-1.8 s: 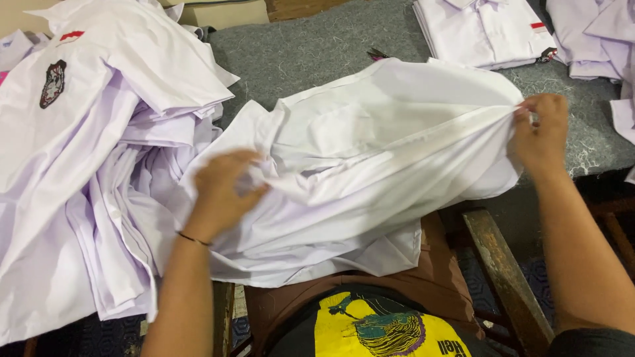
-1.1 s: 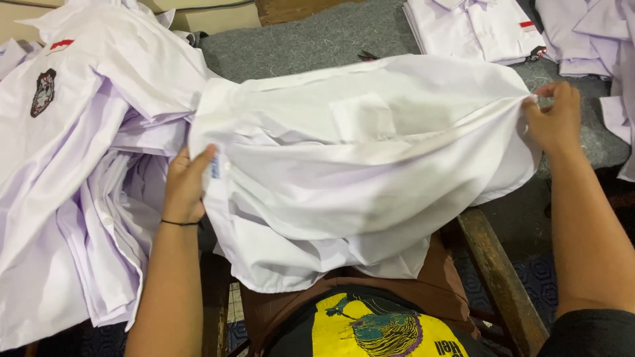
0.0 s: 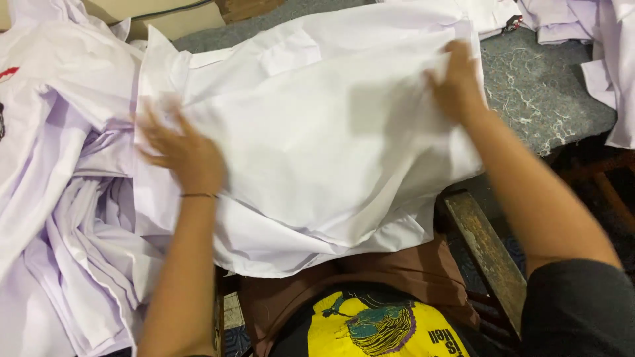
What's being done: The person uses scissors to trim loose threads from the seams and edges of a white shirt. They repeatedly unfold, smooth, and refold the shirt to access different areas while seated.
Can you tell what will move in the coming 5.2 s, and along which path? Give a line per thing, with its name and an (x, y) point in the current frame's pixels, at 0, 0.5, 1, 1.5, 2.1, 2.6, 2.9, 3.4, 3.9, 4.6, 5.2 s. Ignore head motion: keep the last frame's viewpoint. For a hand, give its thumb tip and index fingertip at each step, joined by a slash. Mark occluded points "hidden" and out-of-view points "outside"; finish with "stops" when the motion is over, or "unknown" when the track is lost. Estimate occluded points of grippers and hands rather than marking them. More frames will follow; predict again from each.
white button-up shirt: (313, 139) (313, 135) (315, 140) (310, 145) (313, 146) (319, 151) (312, 141) (300, 130) (301, 134) (309, 123) (307, 118)
left hand: (184, 142)/(167, 99) (288, 171)/(276, 145) (291, 177)/(281, 147) (233, 185)/(218, 163) (212, 187)/(210, 199) (161, 160)/(166, 173) (174, 151)/(178, 159) (291, 167)/(280, 145) (213, 167)/(200, 144) (168, 171)/(163, 171) (281, 170)/(281, 153)
right hand: (429, 73)/(444, 52) (358, 161)/(358, 131) (393, 155)/(388, 132) (447, 146)/(446, 119) (487, 132)/(500, 146) (522, 42)/(531, 52) (483, 23)/(489, 32) (332, 157)/(330, 129) (454, 133)/(478, 140) (481, 43)/(494, 55) (336, 137)/(337, 114)

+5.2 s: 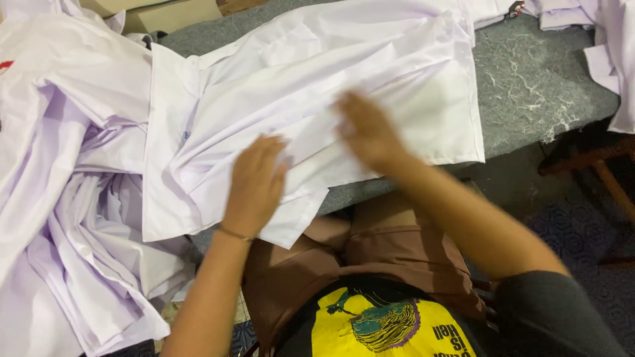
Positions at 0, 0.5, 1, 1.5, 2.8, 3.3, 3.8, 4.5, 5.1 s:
white button-up shirt: (313, 109) (310, 108) (316, 111) (310, 119) (326, 155) (336, 157) (313, 165) (318, 156) (326, 144)
left hand: (288, 162)/(287, 145) (269, 175)/(251, 148) (276, 204)/(264, 171) (183, 218)/(183, 212) (207, 303)/(183, 230) (210, 243)/(206, 224) (154, 235)/(143, 235) (179, 176)/(192, 157) (200, 157)/(199, 157)
right hand: (341, 128)/(342, 104) (419, 125)/(425, 94) (367, 184)/(363, 147) (473, 149)/(457, 144) unknown

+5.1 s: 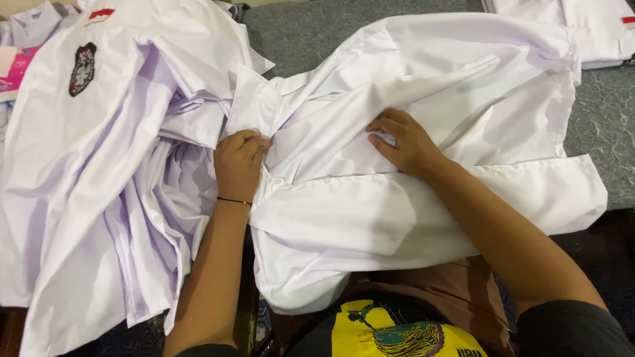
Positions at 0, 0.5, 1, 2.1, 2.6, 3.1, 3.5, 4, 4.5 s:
white button-up shirt: (402, 159) (403, 159) (400, 158) (388, 156) (367, 155) (370, 149) (370, 145) (364, 143) (371, 144)
black and pink thread snips: hidden hidden hidden (437, 46) outside (277, 112) (286, 133) (276, 136) (277, 137)
left hand: (268, 142)/(267, 142) (253, 134)/(251, 138) (252, 132)/(255, 132) (263, 153)/(264, 131) (254, 142)/(254, 142) (252, 139)/(249, 139) (248, 137)/(248, 139) (243, 133)/(244, 136) (256, 140)/(255, 137)
right hand: (373, 138)/(371, 132) (374, 138)/(371, 133) (410, 41)/(423, 1) (437, 53)/(454, 38) outside/(460, 1) (275, 112)/(281, 117) (283, 137)/(280, 125) (275, 140)/(272, 128) (278, 141)/(276, 129)

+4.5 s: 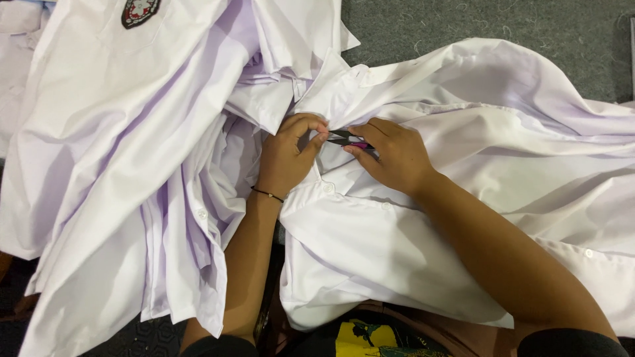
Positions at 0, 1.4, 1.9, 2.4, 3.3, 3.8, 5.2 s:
white button-up shirt: (466, 188) (466, 189) (468, 191) (469, 191) (491, 211) (494, 212) (495, 208)
black and pink thread snips: (349, 140) (361, 125) (426, 37) (401, 32) (411, 35) stops
left hand: (324, 137)/(325, 134) (307, 116)/(309, 125) (309, 122)/(304, 134) (308, 124)/(312, 135) (301, 202)/(296, 189) (305, 237)/(282, 230) (301, 189)/(292, 172)
right hand: (349, 145)/(351, 130) (357, 129)/(361, 119) (424, 59)/(436, 22) (412, 38)/(408, 18) outside outside outside

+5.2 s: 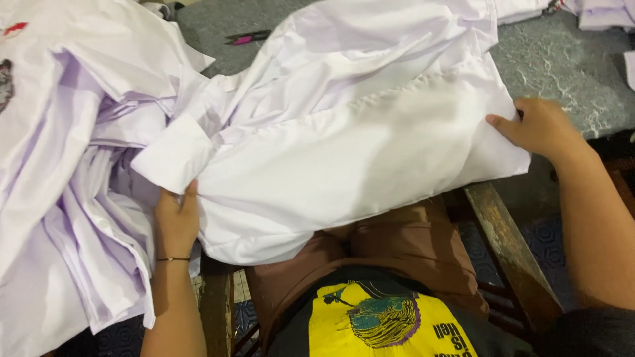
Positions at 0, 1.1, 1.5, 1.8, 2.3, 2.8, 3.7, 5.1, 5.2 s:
white button-up shirt: (342, 129) (346, 119) (345, 121) (343, 120) (334, 111) (344, 111) (351, 114) (346, 116) (342, 112)
black and pink thread snips: (247, 38) (247, 38) (247, 38) (247, 38) (247, 38) (254, 35) (241, 19) (492, 65) (492, 59)
left hand: (193, 182)/(186, 175) (189, 168)/(177, 177) (188, 170)/(179, 173) (190, 168)/(179, 176) (193, 162)/(153, 146) (255, 45)/(258, 27) (245, 17)/(248, 13) (249, 121)/(250, 112) (243, 110)/(243, 106)
right hand: (489, 119)/(518, 133) (427, 184)/(418, 174) (429, 173)/(430, 175) (438, 153)/(438, 154) (372, 129)/(374, 126) (394, 101)/(391, 105) (401, 94)/(399, 101) (471, 76)/(475, 80) (470, 70)/(474, 62)

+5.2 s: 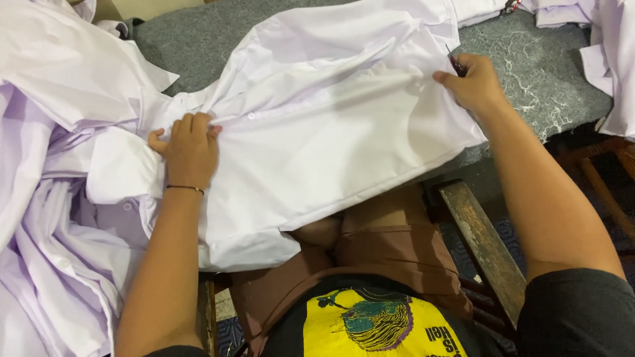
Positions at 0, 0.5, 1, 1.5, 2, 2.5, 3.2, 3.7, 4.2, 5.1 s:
white button-up shirt: (313, 124) (306, 115) (293, 124) (296, 125) (297, 127) (297, 129) (296, 130) (295, 130) stops
black and pink thread snips: (455, 62) (464, 56) (397, 130) (403, 127) (415, 160) (407, 161) (406, 162) (406, 162) (407, 162) (410, 136)
left hand: (210, 128)/(210, 124) (220, 128)/(216, 101) (384, 181)/(378, 162) (388, 173)/(389, 169) (383, 163)/(378, 163) (384, 162)/(378, 166) (385, 162)/(378, 168) (384, 161)/(378, 166) (385, 161)/(378, 166) (305, 205)/(304, 190)
right hand: (434, 75)/(437, 67) (442, 63)/(461, 49) (403, 141)/(401, 130) (407, 134)/(405, 123) (406, 171)/(402, 157) (400, 172)/(399, 163) (399, 174)/(399, 165) (398, 174)/(398, 162) (398, 173)/(398, 163) (410, 145)/(410, 134)

